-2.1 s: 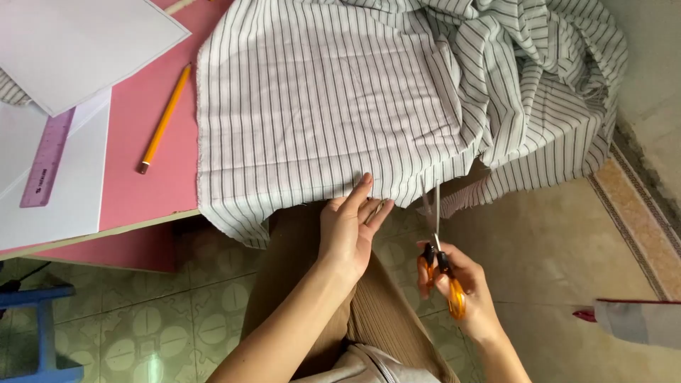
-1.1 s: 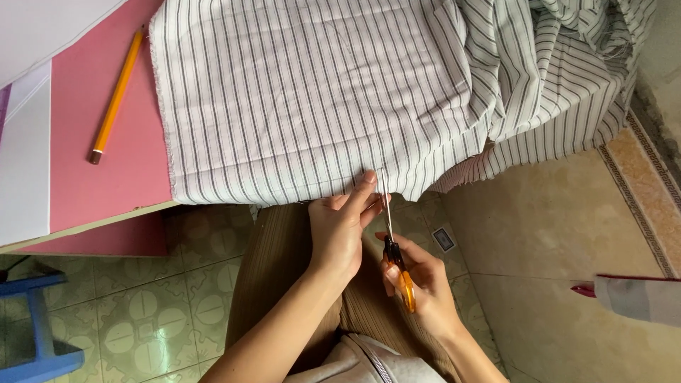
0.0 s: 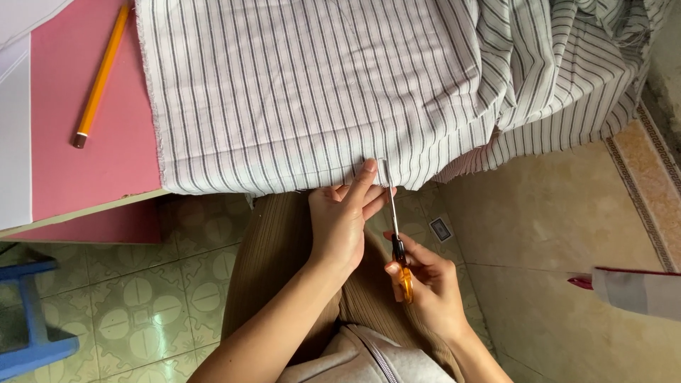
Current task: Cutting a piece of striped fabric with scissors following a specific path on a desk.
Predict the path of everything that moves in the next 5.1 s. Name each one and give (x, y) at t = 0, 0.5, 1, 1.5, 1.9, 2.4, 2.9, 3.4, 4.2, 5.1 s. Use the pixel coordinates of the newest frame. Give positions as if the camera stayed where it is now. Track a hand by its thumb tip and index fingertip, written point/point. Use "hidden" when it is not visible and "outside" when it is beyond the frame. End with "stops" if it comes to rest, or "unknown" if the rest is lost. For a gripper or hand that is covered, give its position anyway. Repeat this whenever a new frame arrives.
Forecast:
orange-handled scissors: (397, 237) (401, 228) (398, 215) (399, 216) (400, 219) (404, 217) (400, 204) (397, 201) (402, 202) (400, 174)
white striped fabric: (383, 85) (387, 85) (382, 85) (382, 83) (383, 83) (384, 80) (381, 83) (381, 77) (388, 66) (393, 48)
left hand: (374, 168)/(355, 200) (375, 170)/(378, 170) (376, 172)/(381, 174) (377, 172)/(379, 177) (377, 174)/(380, 178) (377, 173)/(381, 183) (384, 160)/(372, 204) (384, 163)/(381, 195) (379, 175)/(384, 187) (381, 178)/(381, 188)
right hand: (387, 265)/(387, 234) (400, 257)/(387, 228) (393, 242)/(383, 214) (393, 245)/(390, 210) (395, 248)/(393, 215) (402, 243)/(388, 243) (395, 227)/(381, 217) (391, 226)/(380, 220) (394, 229)/(386, 228) (391, 196)/(378, 198)

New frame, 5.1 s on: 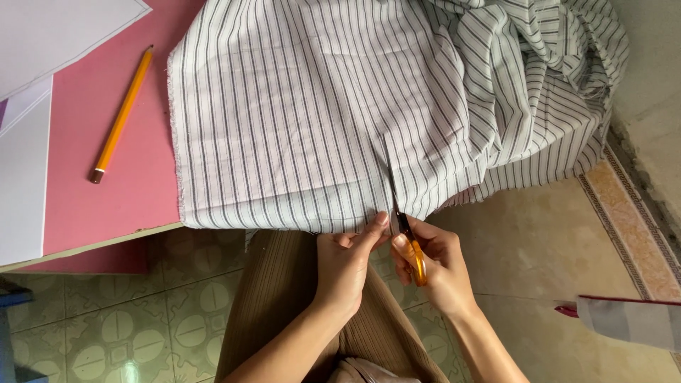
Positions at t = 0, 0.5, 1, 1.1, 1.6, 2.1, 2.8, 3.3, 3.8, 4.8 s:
orange-handled scissors: (401, 216) (400, 217) (400, 217) (405, 215) (399, 193) (397, 190) (397, 193) (399, 188) (396, 168) (395, 170)
white striped fabric: (394, 106) (394, 106) (394, 105) (395, 104) (397, 94) stops
left hand: (384, 219)/(383, 228) (385, 220)/(385, 232) (384, 220)/(364, 261) (385, 220)/(361, 266) (387, 224)/(353, 265) (389, 221)/(388, 238) (387, 223)/(362, 263) (388, 224)/(367, 252) (389, 223)/(389, 221) (386, 225)/(367, 262)
right hand: (393, 237)/(381, 238) (392, 238)/(381, 237) (390, 242)/(380, 237) (405, 234)/(398, 252) (393, 214)/(389, 226) (392, 209)/(389, 224) (393, 216)/(383, 219) (398, 207)/(402, 234) (389, 182)/(401, 209) (387, 189)/(391, 210)

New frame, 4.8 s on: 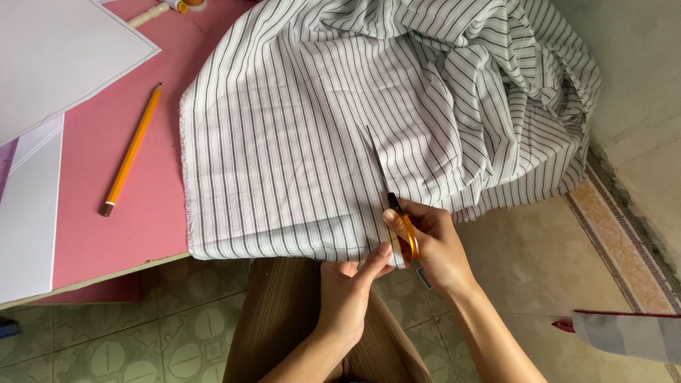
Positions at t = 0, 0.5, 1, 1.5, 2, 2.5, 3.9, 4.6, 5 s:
orange-handled scissors: (392, 197) (392, 197) (393, 194) (395, 171) (392, 163) stops
white striped fabric: (394, 126) (393, 125) (394, 126) (397, 117) (398, 115) (398, 116) (399, 115) (399, 115) (403, 108)
left hand: (386, 249)/(368, 285) (387, 249)/(383, 271) (386, 248)/(386, 260) (383, 251)/(383, 279) (395, 254)/(399, 237) (394, 257)/(392, 240) (386, 255)/(383, 265) (369, 249)/(372, 246) (394, 291)/(387, 313)
right hand: (385, 214)/(389, 234) (383, 214)/(386, 233) (391, 207)/(401, 238) (391, 180)/(405, 211) (385, 173)/(393, 199) (384, 174)/(390, 196) (383, 183)/(393, 203) (386, 187)/(389, 201) (389, 189)/(388, 204)

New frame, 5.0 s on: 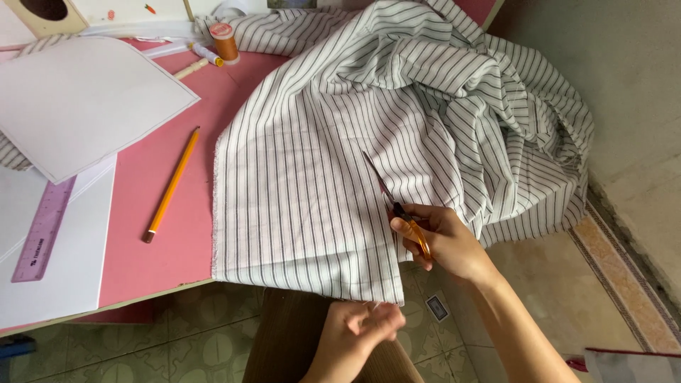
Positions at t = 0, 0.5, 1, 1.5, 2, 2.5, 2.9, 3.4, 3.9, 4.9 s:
orange-handled scissors: (396, 206) (402, 196) (402, 170) (399, 164) (398, 176) (385, 185) (382, 167) (380, 165) (384, 174) (387, 187)
white striped fabric: (409, 155) (409, 155) (408, 127) (416, 126) (423, 133) (419, 141) stops
left hand: (400, 319)/(393, 340) (258, 130)/(213, 110) (238, 114)/(209, 109) (292, 150)/(261, 144) (347, 139)/(343, 136) (340, 165)/(338, 180) (342, 163)/(339, 185) (353, 169)/(336, 205) (353, 171)/(339, 199) (347, 168)/(331, 195)
right hand: (395, 226)/(395, 238) (406, 203)/(403, 222) (406, 178)/(411, 198) (406, 172)/(384, 181) (403, 186)/(386, 191) (391, 194)/(374, 197) (384, 175)/(369, 186) (380, 175)/(370, 184) (383, 187)/(373, 189) (389, 208)/(376, 194)

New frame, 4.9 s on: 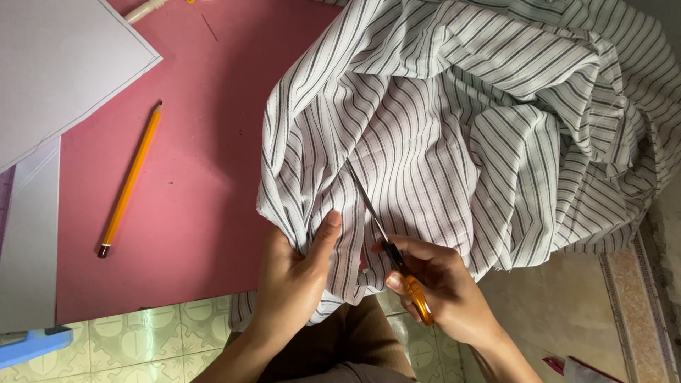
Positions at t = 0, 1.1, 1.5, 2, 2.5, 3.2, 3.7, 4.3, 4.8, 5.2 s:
orange-handled scissors: (388, 245) (382, 251) (380, 252) (375, 240) (381, 243) (381, 247) (381, 251) (372, 236) stops
white striped fabric: (452, 149) (439, 138) (440, 141) (441, 140) (436, 140) (434, 143) (432, 145) (430, 145) (428, 149) (426, 151)
left hand: (337, 224)/(311, 258) (335, 205)/(317, 173) (326, 190)/(322, 174) (325, 193)/(317, 171) (325, 197)/(315, 168) (323, 196)/(316, 180) (315, 185)/(301, 160) (320, 189)/(320, 183) stops
right hand: (385, 280)/(373, 248) (379, 287)/(370, 248) (389, 290)/(373, 246) (377, 272)/(357, 242) (384, 277)/(368, 242) (383, 282)/(367, 248) (381, 289)/(368, 249) (379, 272)/(359, 235) (376, 271)/(357, 233) (378, 276)/(365, 237)

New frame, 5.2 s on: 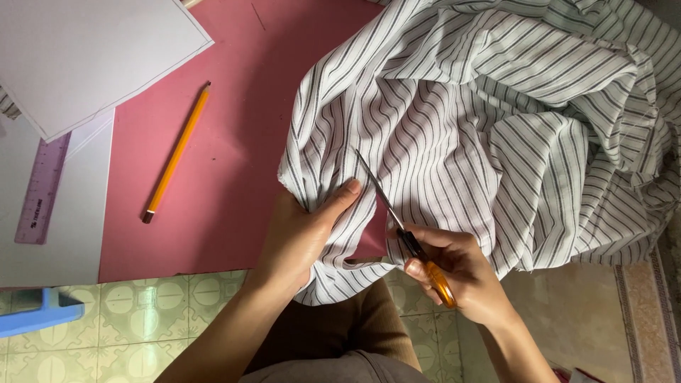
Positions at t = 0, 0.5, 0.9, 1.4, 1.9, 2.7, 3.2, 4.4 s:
orange-handled scissors: (403, 233) (405, 235) (408, 238) (413, 238) (402, 225) (389, 223) stops
left hand: (359, 181)/(354, 172) (356, 187)/(351, 167) (356, 186)/(348, 186) (344, 172)/(337, 156) (356, 195)/(348, 181) (316, 175)/(325, 184) (320, 173)/(326, 176) (315, 174)/(315, 164)
right hand: (406, 268)/(394, 231) (406, 274)/(392, 237) (411, 276)/(402, 235) (426, 272)/(394, 249) (419, 257)/(383, 238) (399, 255)/(375, 232) (396, 252)/(369, 219) (394, 255)/(374, 220)

